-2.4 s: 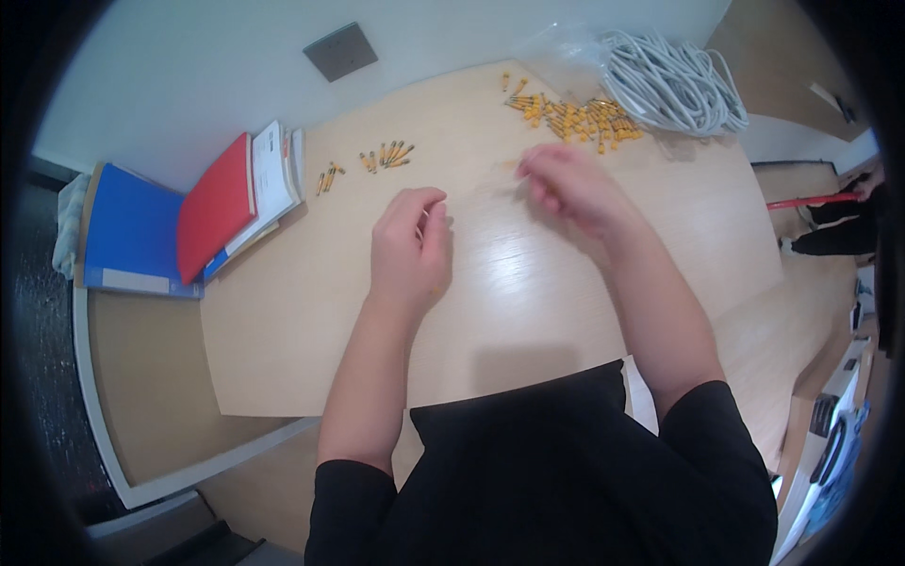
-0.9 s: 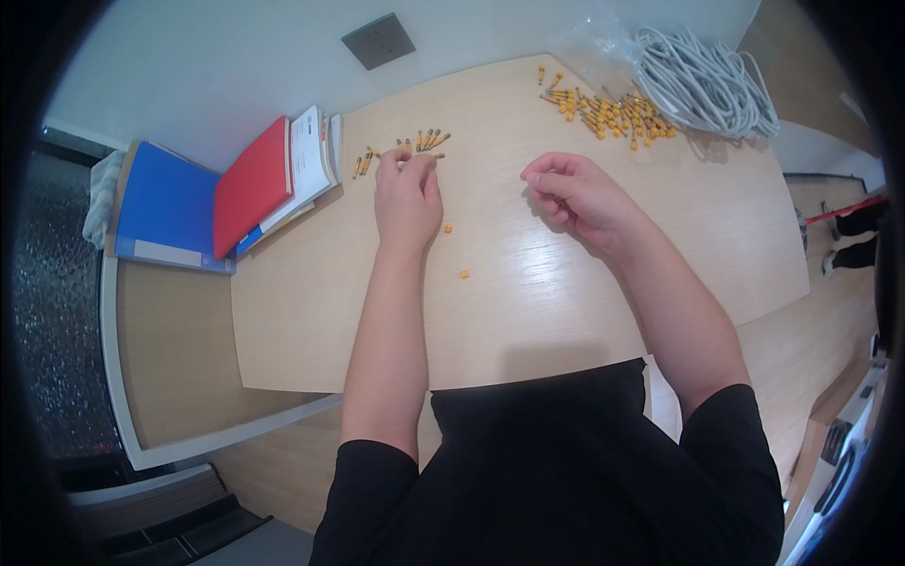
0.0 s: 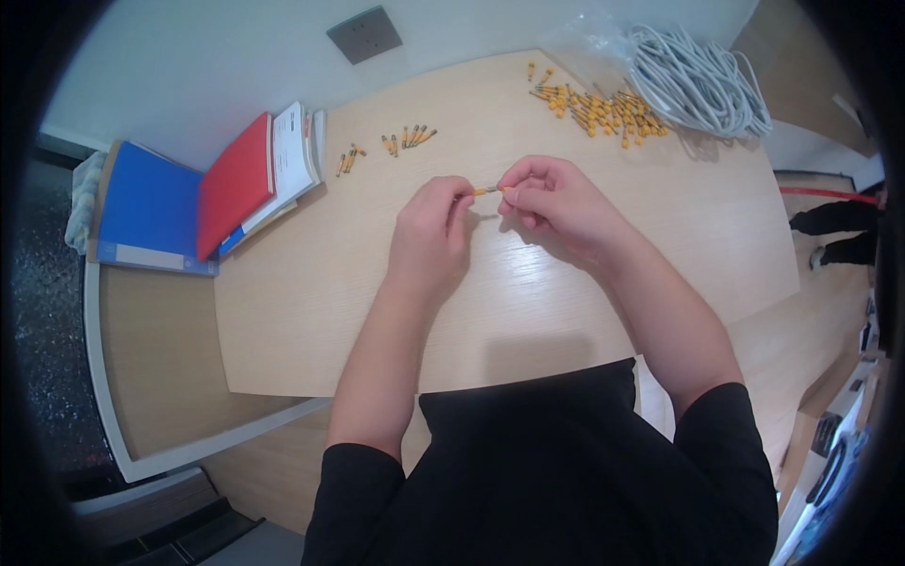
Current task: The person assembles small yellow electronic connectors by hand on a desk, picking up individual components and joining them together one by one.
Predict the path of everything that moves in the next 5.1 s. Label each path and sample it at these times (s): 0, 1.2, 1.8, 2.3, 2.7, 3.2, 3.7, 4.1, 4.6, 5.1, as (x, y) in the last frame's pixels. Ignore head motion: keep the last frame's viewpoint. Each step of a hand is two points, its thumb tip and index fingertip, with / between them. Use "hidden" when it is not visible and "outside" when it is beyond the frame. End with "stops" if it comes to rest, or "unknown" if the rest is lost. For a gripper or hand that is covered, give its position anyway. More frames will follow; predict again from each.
yellow metal-tipped connector body: (484, 190) (492, 196) (482, 210) (488, 205) (484, 204) (489, 205) (511, 174) hidden hidden hidden
small yellow connector cap: (508, 190) (507, 190) (500, 209) (503, 202) hidden hidden hidden hidden hidden hidden
left hand: (461, 195)/(461, 189) (474, 205)/(481, 202) (478, 207)/(482, 208) (482, 209)/(485, 211) (480, 204)/(485, 210) (481, 205)/(482, 210) (471, 199)/(471, 203) (424, 221)/(415, 222) (443, 215)/(432, 202) (436, 173)/(434, 149)
right hand: (508, 197)/(505, 189) (503, 197)/(500, 194) (501, 210)/(499, 211) (500, 204)/(499, 200) (496, 201)/(494, 207) (497, 202)/(495, 209) (525, 177)/(525, 188) (640, 104)/(635, 108) (568, 145)/(554, 137) (534, 161)/(533, 171)

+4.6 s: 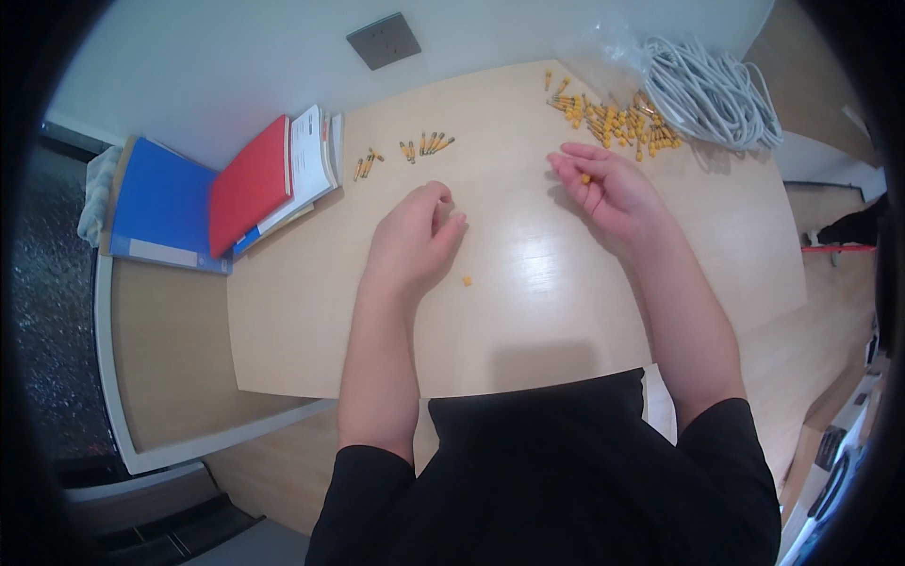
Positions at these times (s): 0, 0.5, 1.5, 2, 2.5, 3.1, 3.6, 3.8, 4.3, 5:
yellow metal-tipped connector body: (445, 143) (445, 143) (445, 143) (445, 143) (445, 143) (389, 285) (367, 291) (382, 288) (427, 422) hidden
small yellow connector cap: (467, 280) (467, 280) (455, 306) (425, 199) stops
left hand: (457, 224)/(446, 210) (450, 181)/(448, 158) (474, 270)/(474, 233) (294, 371)/(289, 353) (346, 316)/(351, 309) (386, 283)/(380, 289) (368, 295)/(373, 295) (379, 288)/(381, 287) (433, 412)/(439, 405) (505, 371)/(511, 347)
right hand: (580, 156)/(567, 148) (547, 172)/(546, 181) (527, 216)/(527, 209) (523, 219)/(526, 220) (521, 207)/(527, 214) (521, 212)/(524, 217) (517, 217)/(520, 224) (521, 209)/(527, 215) stops

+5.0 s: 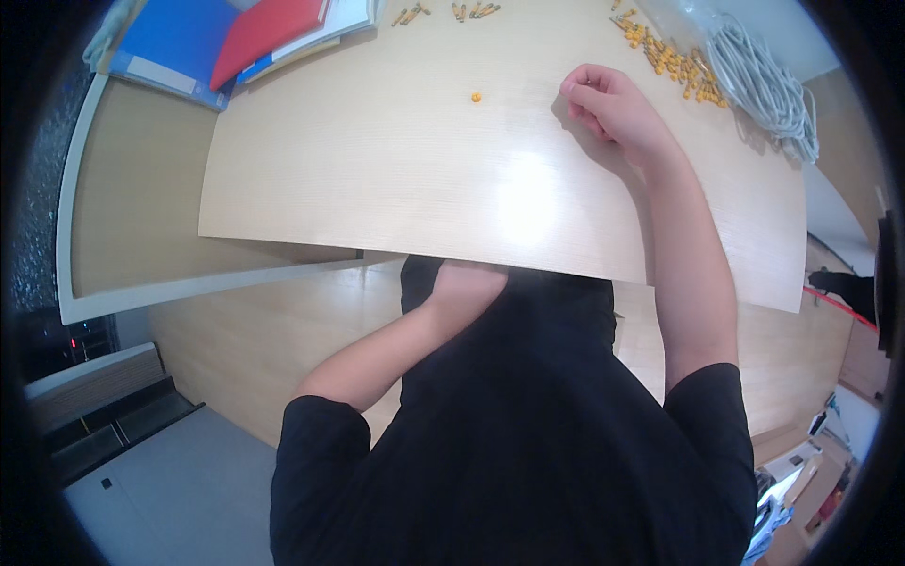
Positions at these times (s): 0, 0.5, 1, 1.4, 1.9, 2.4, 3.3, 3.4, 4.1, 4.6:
yellow metal-tipped connector body: hidden hidden hidden hidden (452, 28) (535, 82) (537, 59) (537, 58) (536, 77) (545, 84)
small yellow connector cap: hidden hidden hidden hidden (570, 102) (561, 88) stops
left hand: (491, 263)/(503, 240) (497, 255)/(503, 236) (482, 321)/(476, 310) (473, 50)/(458, 48) (463, 50)/(464, 43) (525, 104)/(534, 43) (518, 71)/(520, 63) (519, 72)/(519, 64) (525, 89)/(523, 86) (537, 104)/(534, 105)
right hand: (563, 86)/(565, 94) (559, 91)/(561, 101) (553, 102)/(556, 111) (557, 106)/(561, 107) (560, 111)/(562, 109) (563, 95)/(552, 87) (551, 93)/(546, 85) stops

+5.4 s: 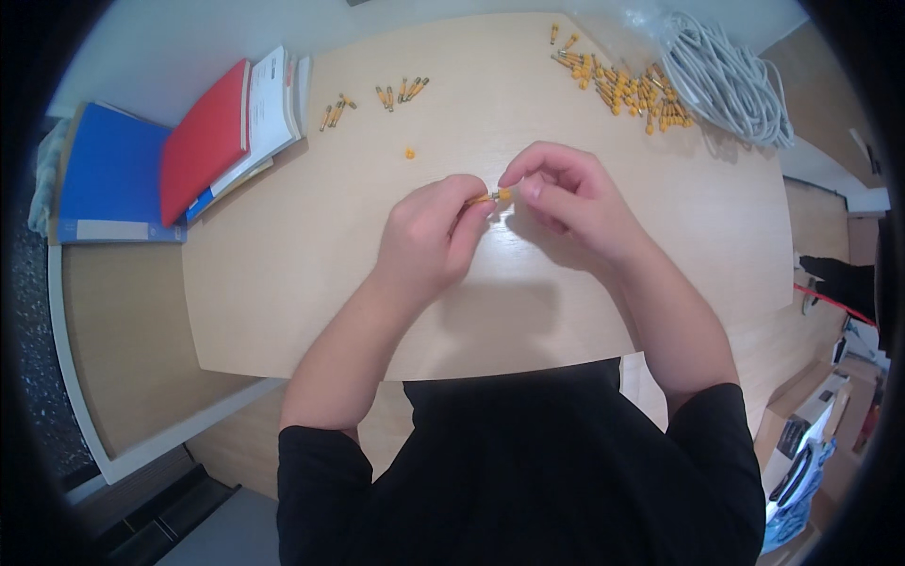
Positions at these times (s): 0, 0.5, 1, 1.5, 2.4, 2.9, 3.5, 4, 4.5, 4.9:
yellow metal-tipped connector body: (482, 198) (490, 205) (486, 202) (487, 208) (483, 202) (575, 107) hidden hidden hidden hidden
small yellow connector cap: (503, 194) (510, 200) (508, 197) (510, 202) (504, 195) (593, 111) hidden hidden hidden hidden
small yellow connector cap: hidden hidden (554, 201) hidden hidden hidden hidden (550, 171) (551, 156) (569, 168)
left hand: (481, 204)/(480, 195) (488, 208)/(486, 199) (487, 208)/(486, 199) (490, 210)/(489, 200) (490, 204)/(486, 199) (437, 179)/(435, 149) (373, 154)/(377, 138) (407, 162)/(412, 147) (398, 129)/(390, 97) (410, 154)/(405, 125)
right hand: (521, 173)/(511, 186) (507, 192)/(510, 215) (511, 212)/(507, 198) (506, 199)/(504, 204) (502, 202)/(500, 200) (589, 117)/(589, 120) (640, 100)/(634, 92) (547, 155)/(530, 145) (544, 146)/(529, 142) (561, 128)/(552, 128)

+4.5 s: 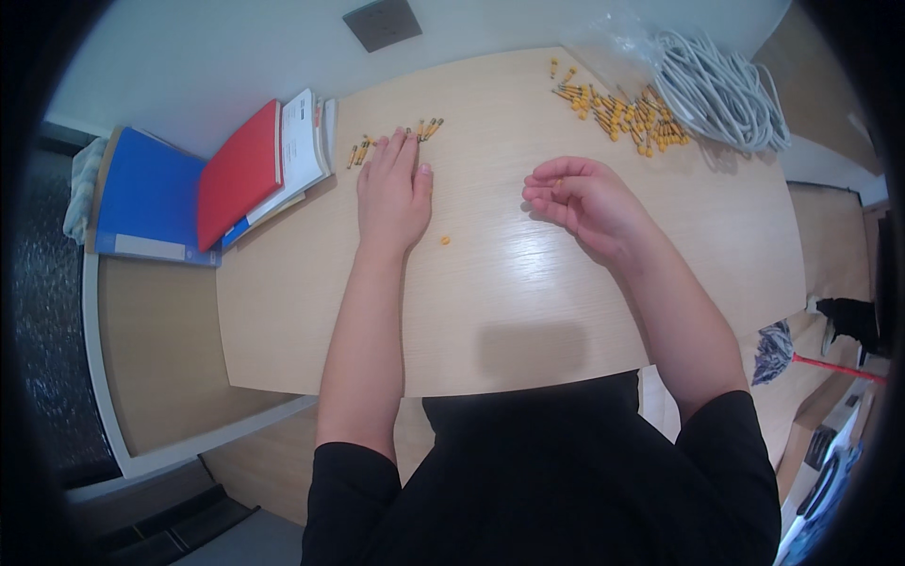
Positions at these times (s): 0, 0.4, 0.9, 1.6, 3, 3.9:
yellow metal-tipped connector body: hidden (425, 156) (453, 185) (449, 189) (501, 217) (505, 219)
yellow metal-tipped connector body: hidden (410, 154) (444, 177) (451, 180) (443, 190) (443, 190)
small yellow connector cap: (557, 185) (575, 195) hidden hidden (546, 222) (560, 214)
left hand: (419, 167)/(410, 137) (431, 189)/(425, 162) (444, 197)/(450, 191) (439, 187)/(442, 183) (487, 224)/(494, 214) (498, 219)/(491, 229)
right hand: (550, 177)/(537, 174) (565, 158)/(557, 160) (538, 184)/(527, 184) (523, 197)/(521, 197) (512, 225)/(512, 222) (520, 225)/(518, 214)

